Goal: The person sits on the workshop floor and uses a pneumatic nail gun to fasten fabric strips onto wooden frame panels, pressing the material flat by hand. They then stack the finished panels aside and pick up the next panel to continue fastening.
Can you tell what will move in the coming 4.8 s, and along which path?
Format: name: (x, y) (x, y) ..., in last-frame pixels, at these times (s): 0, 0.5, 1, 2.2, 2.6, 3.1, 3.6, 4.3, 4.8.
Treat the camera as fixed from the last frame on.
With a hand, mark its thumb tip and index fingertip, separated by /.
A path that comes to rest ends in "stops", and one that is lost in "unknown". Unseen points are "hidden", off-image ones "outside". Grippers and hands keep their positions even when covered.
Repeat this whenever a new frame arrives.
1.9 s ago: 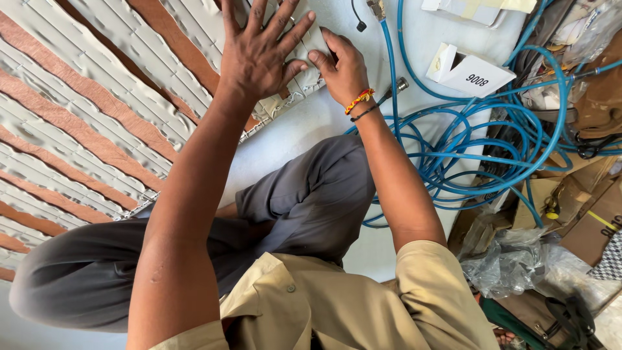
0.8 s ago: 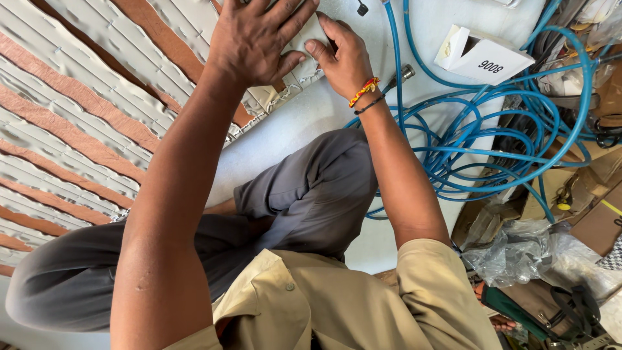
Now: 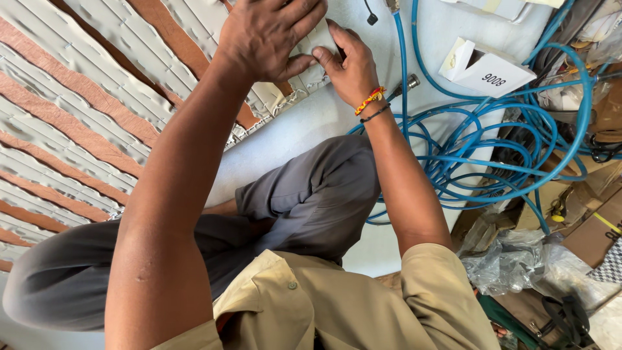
blue pneumatic nail gun: hidden hidden outside (357, 122) (356, 121) (355, 120) (413, 80) outside outside
left hand: (308, 61)/(313, 5) (312, 65)/(313, 23) (319, 61)/(325, 19) (329, 58)/(337, 20) (330, 56)/(339, 18) (329, 55)/(337, 19) (325, 59)/(334, 20) (323, 66)/(332, 28) (300, 72)/(310, 53)

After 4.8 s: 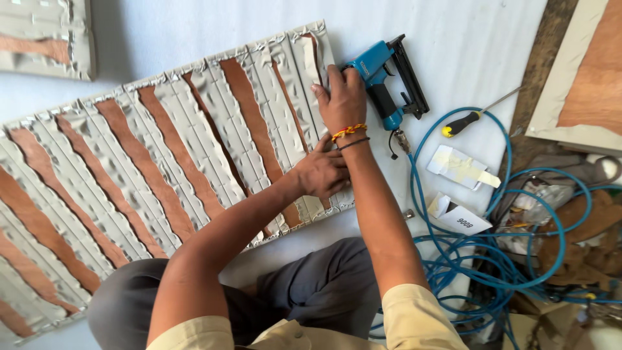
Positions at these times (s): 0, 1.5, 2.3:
left hand: (341, 184)/(350, 173) (307, 52)/(281, 14) (325, 40)/(301, 26)

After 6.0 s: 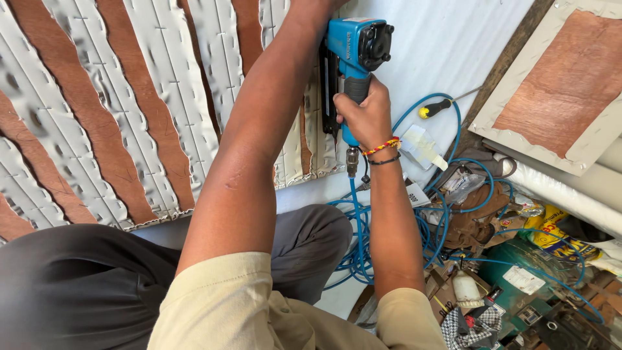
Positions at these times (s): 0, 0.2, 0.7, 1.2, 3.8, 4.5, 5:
blue pneumatic nail gun: (352, 66) (351, 66) (351, 72) (356, 105) (353, 158) (342, 144) (343, 144)
right hand: (337, 94)/(342, 86) (337, 97)/(341, 87) (336, 99)/(341, 92) (337, 127)/(343, 121) (342, 182)/(347, 181) (332, 170)/(338, 166) (336, 171)/(343, 167)

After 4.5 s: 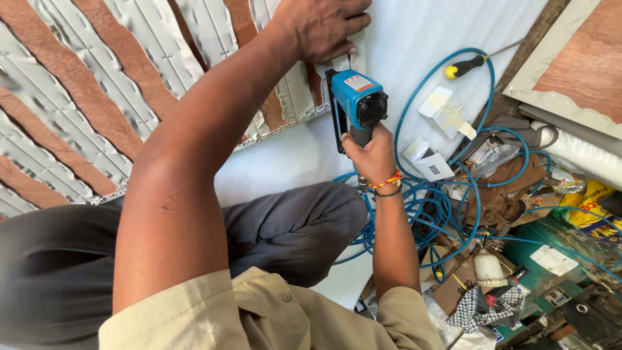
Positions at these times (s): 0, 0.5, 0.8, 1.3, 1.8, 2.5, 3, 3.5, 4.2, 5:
blue pneumatic nail gun: (356, 105) (357, 106) (390, 145) (373, 134) (370, 134) (367, 127) (367, 127) (368, 128) (369, 122) (374, 128)
left hand: (353, 49)/(363, 17) (350, 46)/(360, 16) (344, 39)/(355, 10) (324, 265)/(341, 253) outside outside outside outside outside outside
right hand: (345, 136)/(352, 132) (349, 137)/(357, 132) (374, 164)/(395, 151) (345, 139)/(371, 127) (339, 142)/(369, 120) (351, 138)/(365, 123) (352, 141)/(364, 127) (351, 139)/(363, 126) (354, 135)/(365, 123) (294, 95)/(301, 85)

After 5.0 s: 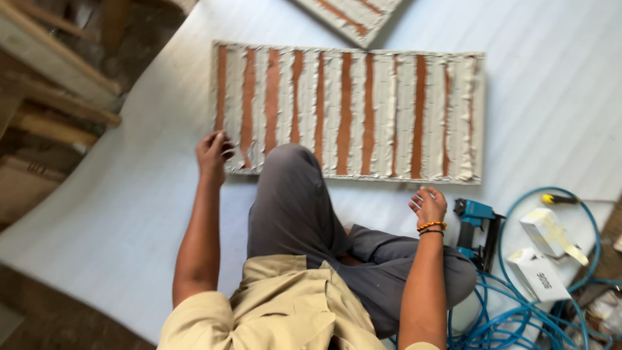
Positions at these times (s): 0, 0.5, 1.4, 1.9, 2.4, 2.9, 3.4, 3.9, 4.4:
plywood panel with beige fabric strips: (347, 114) (347, 114) (347, 114) (347, 114) (284, 123) (248, 143) (239, 149) (234, 136) (232, 135)
left hand: (220, 133)/(224, 132) (212, 127)/(216, 131) (210, 116)/(215, 137) (205, 128)/(213, 146) (180, 218)/(194, 227) (178, 253)/(197, 261) (175, 252)/(186, 264) (234, 191)/(222, 185) (284, 187)/(286, 166)
right hand: (422, 187)/(426, 186) (422, 179)/(419, 180) (431, 170)/(428, 165) (436, 163)/(437, 155) (375, 111)/(371, 101) (336, 110)/(336, 119) (364, 147)/(361, 150) (403, 167)/(411, 167) (390, 171)/(400, 160)

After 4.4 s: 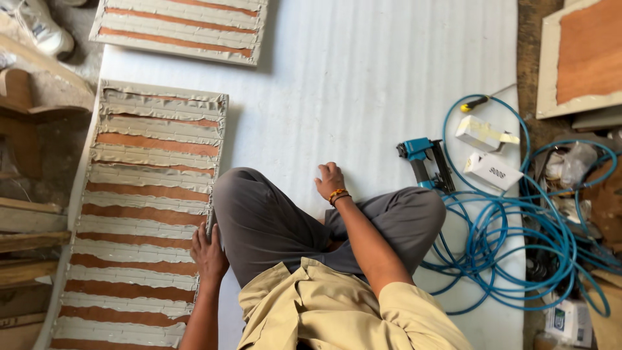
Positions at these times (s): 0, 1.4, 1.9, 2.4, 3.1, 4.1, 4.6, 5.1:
plywood panel with beige fabric strips: (144, 224) (136, 200) stops
left hand: (224, 244)/(215, 223) (183, 221)/(152, 220) (163, 226)/(131, 236) (163, 242)/(126, 252) (198, 163)/(184, 175) (286, 5)/outside (286, 6)/outside outside
right hand: (312, 176)/(316, 162) (349, 205)/(363, 214) (363, 126)/(372, 126) unknown

